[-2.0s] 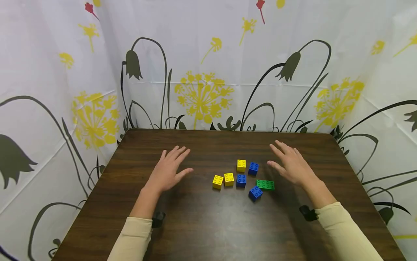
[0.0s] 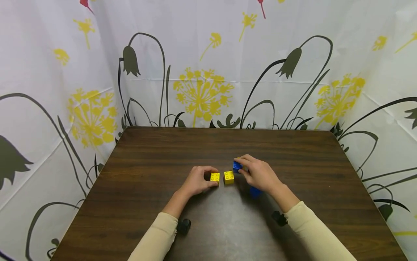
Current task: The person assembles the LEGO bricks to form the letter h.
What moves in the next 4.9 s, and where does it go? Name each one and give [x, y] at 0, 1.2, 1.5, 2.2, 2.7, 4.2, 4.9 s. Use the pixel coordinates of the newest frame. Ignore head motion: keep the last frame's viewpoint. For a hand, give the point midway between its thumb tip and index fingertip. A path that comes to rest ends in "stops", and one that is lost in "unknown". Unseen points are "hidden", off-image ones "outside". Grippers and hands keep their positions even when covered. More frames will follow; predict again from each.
blue square LEGO brick: [237, 167] [214, 173] [214, 174] [214, 174] [214, 174] [208, 171] [208, 170]
left hand: [211, 177] [210, 176] [210, 176] [211, 176] [210, 177] [204, 173] [198, 181]
right hand: [228, 165] [206, 171] [206, 171] [207, 170] [206, 171] [236, 177] [244, 187]

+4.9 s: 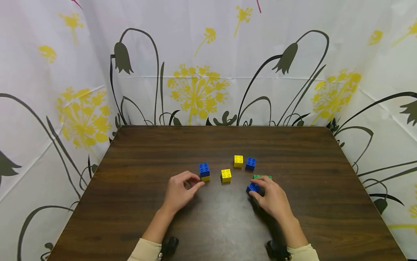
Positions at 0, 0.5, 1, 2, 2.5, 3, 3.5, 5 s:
yellow square LEGO brick: [226, 175] [226, 175] [229, 176] [231, 179] [230, 180] [231, 183] stops
blue square LEGO brick: [253, 189] [253, 190] [253, 190] [247, 179] [235, 174] [233, 175] stops
left hand: [194, 181] [218, 177] [224, 174] stops
right hand: [241, 186] [242, 186] [242, 186] [237, 174] [225, 172] stops

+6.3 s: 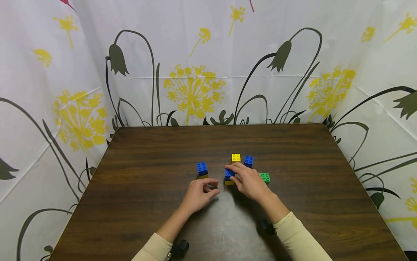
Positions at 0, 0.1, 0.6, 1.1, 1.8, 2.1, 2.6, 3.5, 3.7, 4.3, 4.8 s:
yellow square LEGO brick: [203, 176] [203, 176] [203, 176] [205, 177] [214, 181] [215, 181] stops
blue square LEGO brick: [202, 168] [202, 168] [202, 168] [204, 169] [213, 172] [215, 172] stops
green rectangular LEGO brick: [265, 178] [265, 178] [265, 178] [265, 178] [265, 178] [265, 178] [265, 178] [260, 178] [259, 178] [246, 167] [223, 169]
left hand: [211, 185] [204, 186] [194, 169] [199, 170] [209, 173] stops
right hand: [219, 172] [219, 171] [219, 171] [219, 171] [219, 171] [219, 171] [219, 171] [248, 176] [249, 176] [237, 167] [216, 170]

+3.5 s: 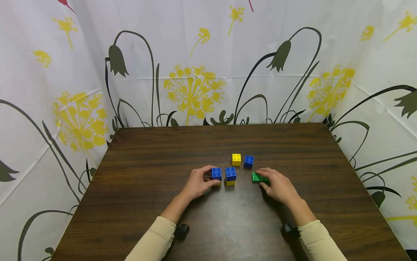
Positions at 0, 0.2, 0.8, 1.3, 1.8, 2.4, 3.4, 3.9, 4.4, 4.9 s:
green rectangular LEGO brick: [260, 178] [259, 177] [247, 167] [223, 170] stops
right hand: [249, 176] [250, 176] [238, 167] [216, 170] [213, 171] stops

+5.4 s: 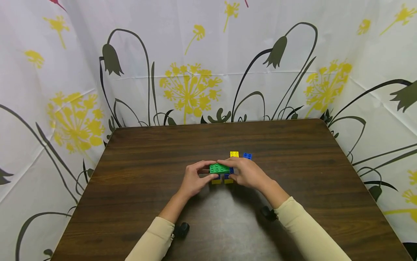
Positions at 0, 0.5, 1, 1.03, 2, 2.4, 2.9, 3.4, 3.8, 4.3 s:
right hand: [215, 168] [217, 170] [217, 170] [217, 170] [217, 170] [218, 170] [217, 170] [217, 171] [223, 165] [226, 155]

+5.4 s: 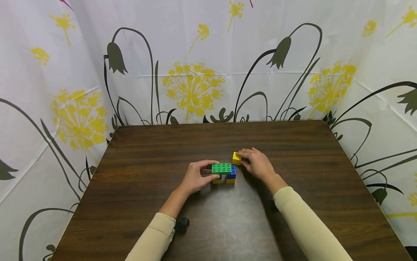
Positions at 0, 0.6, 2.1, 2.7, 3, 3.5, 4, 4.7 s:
yellow square LEGO brick: [237, 158] [236, 151] [217, 163] stops
right hand: [230, 157] [229, 152] [210, 165] stops

